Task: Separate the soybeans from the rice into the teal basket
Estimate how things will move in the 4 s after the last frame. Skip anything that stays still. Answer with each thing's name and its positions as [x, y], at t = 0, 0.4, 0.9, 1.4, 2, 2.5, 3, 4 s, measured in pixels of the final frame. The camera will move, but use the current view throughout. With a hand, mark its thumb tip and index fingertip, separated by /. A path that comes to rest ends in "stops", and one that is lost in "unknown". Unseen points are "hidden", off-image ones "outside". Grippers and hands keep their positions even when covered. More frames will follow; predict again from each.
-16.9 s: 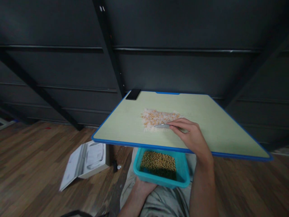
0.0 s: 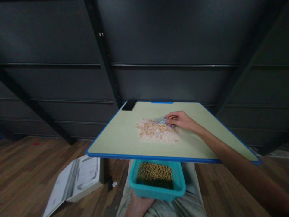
clear plastic protractor: [161, 121] [158, 125] [157, 129] [157, 129] [156, 131] [149, 137] [146, 142] [138, 143]
teal plastic basket: hidden hidden hidden hidden [158, 178] [159, 177] [158, 178] [146, 178]
right hand: [166, 122]/[164, 120] [163, 126]/[161, 124] [163, 129]/[159, 126] [162, 129]/[159, 126] [162, 131]/[158, 127] [156, 139]/[150, 134] [153, 142]/[147, 137] [146, 142]/[140, 139]

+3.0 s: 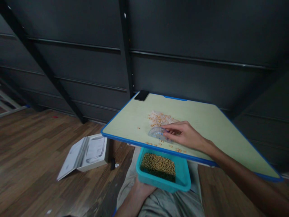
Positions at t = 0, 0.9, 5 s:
clear plastic protractor: [158, 133] [150, 133] [175, 143]
teal plastic basket: [163, 169] [150, 166] [164, 171]
left hand: [154, 160]/[157, 152] [139, 162]/[141, 155] [153, 159]/[156, 152]
right hand: [165, 135]/[159, 129] [158, 133]/[152, 129] [182, 141]/[178, 138]

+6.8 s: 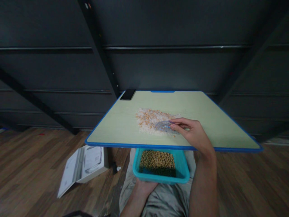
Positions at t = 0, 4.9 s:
clear plastic protractor: [164, 126] [157, 129]
right hand: [172, 126]/[168, 123] [164, 130]/[160, 127]

